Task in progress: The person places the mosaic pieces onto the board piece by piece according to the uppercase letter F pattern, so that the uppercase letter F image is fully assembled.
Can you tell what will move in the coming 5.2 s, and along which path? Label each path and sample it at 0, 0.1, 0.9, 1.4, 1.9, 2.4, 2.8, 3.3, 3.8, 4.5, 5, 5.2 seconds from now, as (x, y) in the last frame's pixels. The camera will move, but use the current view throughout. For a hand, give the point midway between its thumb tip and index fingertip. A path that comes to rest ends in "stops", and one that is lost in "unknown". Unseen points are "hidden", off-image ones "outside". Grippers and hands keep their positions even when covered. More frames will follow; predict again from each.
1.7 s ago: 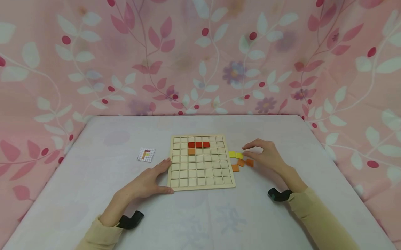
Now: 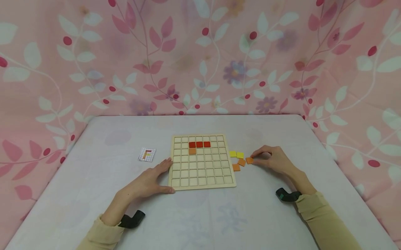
orange square mosaic tile: (249, 160) (249, 160) (249, 160) (250, 160) (247, 155) (233, 155) (222, 156) (206, 156) (194, 155) stops
right hand: (252, 160) (253, 160) (251, 161) (252, 160) (249, 155) (235, 156) (224, 156) (207, 157) (195, 157) stops

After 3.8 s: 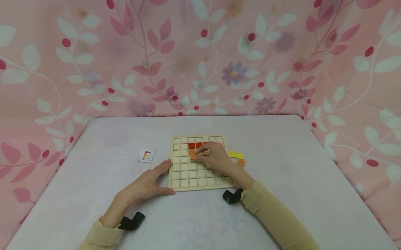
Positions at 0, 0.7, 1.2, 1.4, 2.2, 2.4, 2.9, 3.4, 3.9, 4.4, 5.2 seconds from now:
right hand: (194, 158) (192, 159) (193, 159) (193, 159) (193, 159) (193, 158) (194, 159) (216, 153) (240, 154) (244, 159) (243, 162)

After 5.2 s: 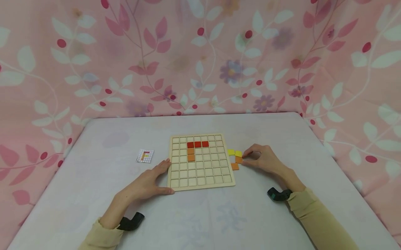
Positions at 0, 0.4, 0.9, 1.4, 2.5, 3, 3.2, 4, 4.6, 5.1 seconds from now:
orange square mosaic tile: (239, 160) (238, 159) (238, 158) (239, 158) (239, 157) (230, 155) (220, 156) (195, 160) (191, 164) (192, 165)
right hand: (242, 161) (241, 161) (241, 160) (241, 160) (242, 158) (232, 157) (222, 158) (196, 161) (192, 165) (192, 165)

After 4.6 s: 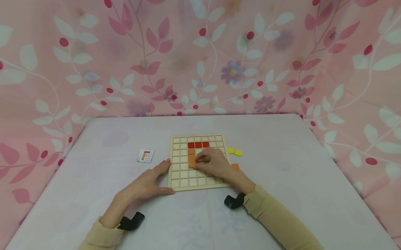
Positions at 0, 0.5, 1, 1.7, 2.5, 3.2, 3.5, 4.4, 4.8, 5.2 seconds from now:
right hand: (193, 165) (193, 165) (193, 166) (193, 165) (194, 163) (222, 156) (232, 156) (237, 165) stops

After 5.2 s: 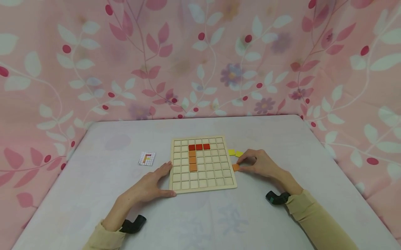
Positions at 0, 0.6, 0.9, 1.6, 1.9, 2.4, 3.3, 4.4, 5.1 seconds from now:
orange square mosaic tile: (236, 167) (236, 166) (236, 166) (230, 162) (221, 164) (204, 167) (194, 173) stops
right hand: (237, 168) (238, 167) (238, 167) (231, 163) (222, 165) (205, 167) (194, 173) stops

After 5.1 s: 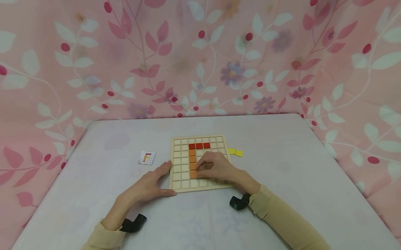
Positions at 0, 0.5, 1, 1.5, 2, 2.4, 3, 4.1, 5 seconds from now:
yellow square mosaic tile: (232, 151) (232, 151) (232, 151) (231, 151) (232, 151) (231, 150) (232, 148) (206, 156) (200, 159)
right hand: (196, 172) (219, 151) (231, 149) (232, 152) (232, 152) (232, 152) (234, 149) (206, 157) (200, 159)

